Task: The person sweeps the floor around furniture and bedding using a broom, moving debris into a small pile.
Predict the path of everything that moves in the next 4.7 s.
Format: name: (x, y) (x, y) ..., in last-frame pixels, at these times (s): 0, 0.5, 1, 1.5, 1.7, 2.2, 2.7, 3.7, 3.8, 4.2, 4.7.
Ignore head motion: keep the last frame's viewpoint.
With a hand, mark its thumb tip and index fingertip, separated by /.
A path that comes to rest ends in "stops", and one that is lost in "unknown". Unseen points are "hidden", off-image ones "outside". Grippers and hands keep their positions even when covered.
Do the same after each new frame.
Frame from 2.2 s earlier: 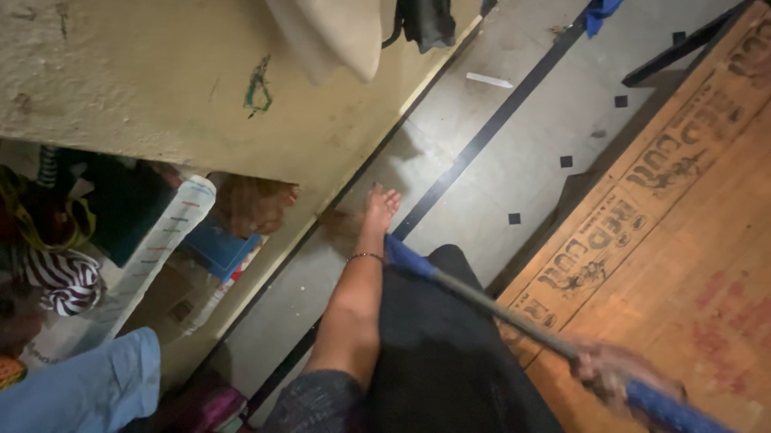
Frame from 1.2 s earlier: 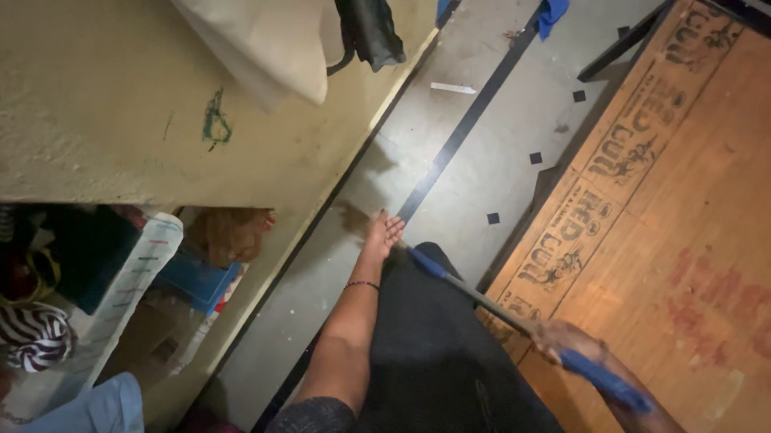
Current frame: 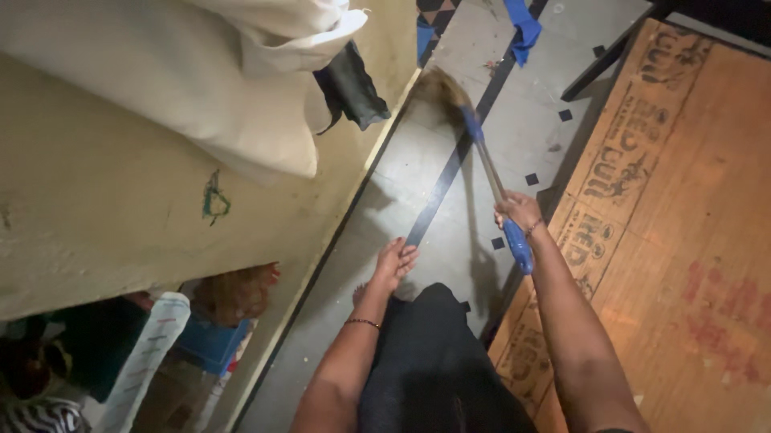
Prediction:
grass broom with blue and silver handle: (484, 154) (420, 174) (432, 307) (383, 186) (393, 165) (406, 296) (360, 296) (409, 246) (417, 221) (465, 232) (499, 205)
white paper strip: hidden (455, 73) (447, 75) (447, 75) (429, 44) (442, 28) stops
left hand: (402, 239)/(405, 238) (411, 231)/(412, 237) (407, 334)/(411, 311) (381, 217)/(382, 220) (384, 197)/(389, 199) (380, 241)/(384, 241) (370, 262)/(369, 260) (384, 242)/(386, 245) (388, 235)/(389, 235) (385, 225)/(389, 223) (422, 201)/(423, 202)
right hand: (496, 204)/(492, 200) (414, 288)/(420, 277) (351, 423)/(354, 422) (353, 225)/(342, 226) (374, 224)/(367, 222) (340, 414)/(346, 410) (337, 361)/(334, 372) (365, 282)/(365, 288) (383, 262)/(377, 261) (408, 256)/(410, 259) (440, 266)/(440, 266)

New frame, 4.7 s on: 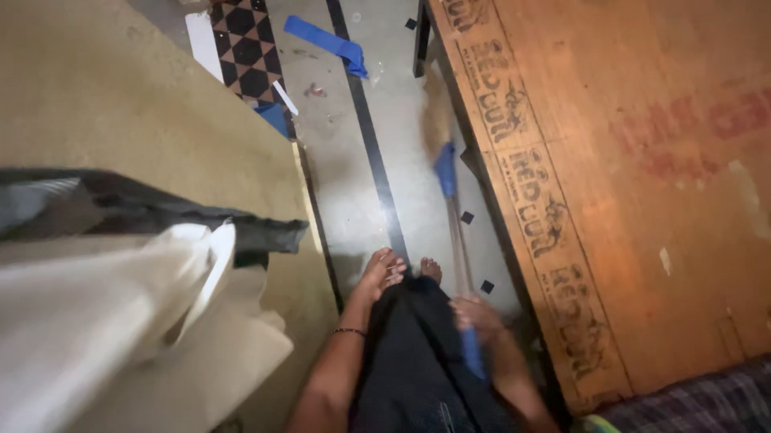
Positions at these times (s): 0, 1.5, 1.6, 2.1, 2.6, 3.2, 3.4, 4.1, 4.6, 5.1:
grass broom with blue and silver handle: (452, 207) (404, 166) (425, 188) (404, 237) (435, 240) (645, 405) (622, 375) (594, 232) outside (686, 149)
left hand: (392, 251)/(392, 249) (395, 249)/(393, 246) (395, 257)/(393, 253) (426, 285)/(429, 283) (460, 296)/(456, 296) (507, 412)/(501, 394) (497, 401)/(490, 387) (538, 328)/(534, 310) (590, 279)/(579, 269) (566, 251)/(553, 244)
right hand: (451, 292)/(451, 292) (441, 265)/(443, 254) (439, 283)/(439, 276) (458, 357)/(456, 341) (460, 382)/(470, 366) (550, 432)/outside (529, 420)/(544, 425) (538, 324)/(546, 321) (712, 307)/(713, 312) (640, 228)/(648, 228)

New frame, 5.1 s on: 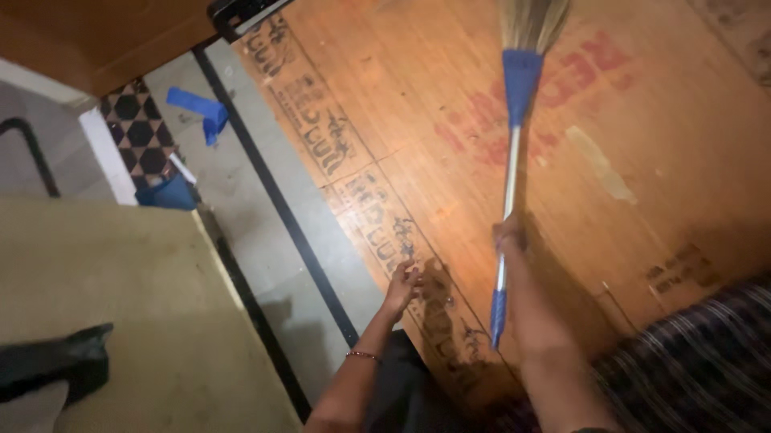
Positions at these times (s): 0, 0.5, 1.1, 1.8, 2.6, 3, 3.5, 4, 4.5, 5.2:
grass broom with blue and silver handle: (516, 132) (407, 173) (251, 240) (307, 303) (265, 308) (322, 391) (247, 191) (245, 199) (213, 204) (312, 308)
left hand: (417, 270)/(413, 263) (381, 282)/(381, 280) (281, 301)/(296, 297) (329, 338)/(331, 328) (251, 330)/(252, 324) (256, 317)/(260, 313) (232, 274)/(234, 273) (229, 256)/(232, 258) (238, 233)/(241, 235) (217, 245)/(221, 246)
right hand: (497, 223)/(508, 220) (432, 269)/(441, 260) (291, 328)/(291, 312) (343, 385)/(353, 380) (324, 388)/(331, 389) (396, 380)/(391, 362) (286, 176)/(289, 175) (309, 183)/(303, 183) (295, 233)/(286, 213) (300, 363)/(312, 347)

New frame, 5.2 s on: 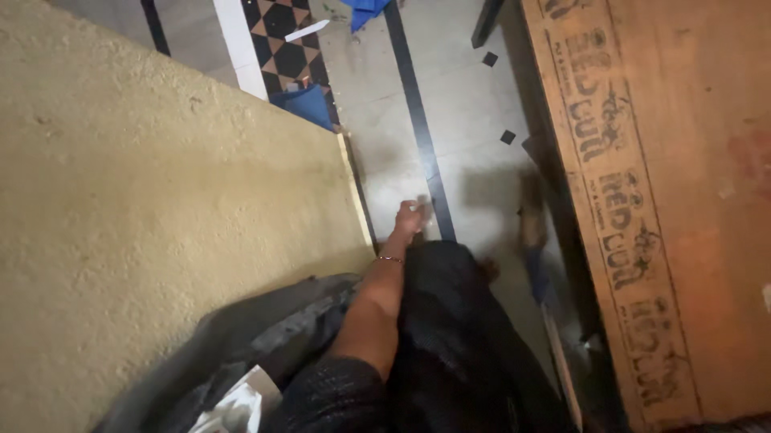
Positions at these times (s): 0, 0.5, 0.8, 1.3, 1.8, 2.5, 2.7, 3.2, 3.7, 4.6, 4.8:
grass broom with blue and silver handle: (542, 301) (386, 200) (444, 212) (416, 208) (511, 197) (491, 112) (461, 129) outside (403, 72) (313, 77) (325, 90)
white paper strip: (307, 30) (307, 30) (307, 30) (307, 30) (307, 30) (307, 30) (307, 30) (307, 30) (307, 30) (154, 47) outside
blue cloth strip: (366, 10) (366, 10) (366, 10) (366, 10) (366, 10) (366, 10) (366, 10) (366, 10) (366, 10) outside hidden
left hand: (425, 202)/(418, 201) (374, 192)/(366, 188) (381, 188)/(374, 184) (383, 188)/(376, 185) (391, 184)/(381, 178) (412, 148)/(406, 146) (414, 146)/(408, 143) (405, 130)/(398, 128) (371, 159)/(369, 161) (369, 168)/(371, 167) (377, 164)/(381, 163)
right hand: (533, 355)/(537, 339) (420, 277)/(417, 272) (491, 341)/(493, 336) (442, 274)/(445, 277) (517, 309)/(517, 304) (524, 240)/(524, 231) (484, 205)/(489, 212) (453, 78)/(452, 75) (425, 120)/(427, 126) (386, 149)/(390, 147) (411, 170)/(414, 167)

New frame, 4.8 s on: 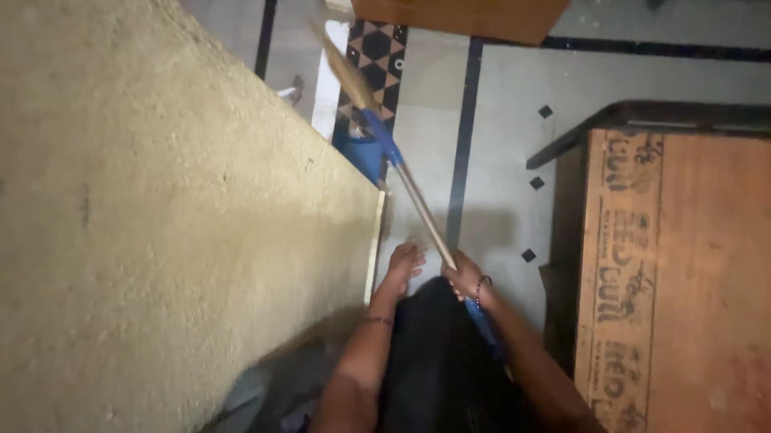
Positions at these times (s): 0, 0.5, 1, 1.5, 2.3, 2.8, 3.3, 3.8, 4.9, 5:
grass broom with blue and silver handle: (401, 171) (494, 234) (414, 203) (497, 305) (504, 286) (477, 250) (477, 244) (529, 184) (555, 102) (512, 104)
left hand: (415, 246)/(417, 245) (415, 262)/(414, 259) (420, 262)/(421, 260) (420, 289)/(424, 290) (427, 293)/(423, 287) (451, 261)/(455, 264) (472, 241)/(461, 243) (470, 203)/(473, 208) (473, 128)/(478, 141) (468, 123)/(475, 140)
right hand: (445, 268)/(448, 266) (488, 334)/(493, 337) (439, 294)/(441, 299) outside/(503, 410) (485, 378)/(488, 367) (500, 371)/(496, 354) (483, 310)/(488, 320) (493, 236)/(492, 243) (503, 126)/(497, 129) (481, 145)/(475, 150)

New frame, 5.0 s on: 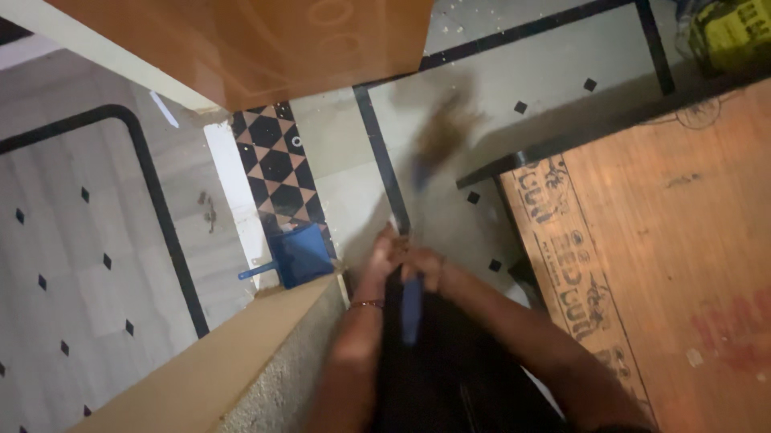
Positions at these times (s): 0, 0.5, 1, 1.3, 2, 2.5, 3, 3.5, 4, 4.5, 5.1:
grass broom with blue and silver handle: (419, 192) (405, 205) (478, 83) (456, 112) (500, 124) (572, 90) (582, 41) (627, 73) outside (521, 64) (494, 8)
brown wooden door: (265, 48) (265, 48) (265, 48) (265, 48) (265, 48) (265, 48) (265, 48) outside outside (199, 97) (224, 166)
left hand: (388, 218)/(401, 226) (393, 174)/(414, 185) (412, 132)/(419, 136) (408, 114)/(415, 115) (450, 78)/(462, 85) (484, 64)/(490, 72) (526, 2)/(519, 9) outside outside (446, 56)/(445, 39) (457, 132)/(457, 132)
right hand: (409, 243)/(406, 251) (412, 230)/(404, 236) (450, 92)/(447, 95) (421, 110)/(419, 112) (467, 105)/(468, 110) (516, 137)/(511, 141) (555, 79)/(556, 82) (595, 73)/(589, 78) (571, 53)/(571, 68) (549, 137)/(546, 144) (504, 65)/(503, 59)

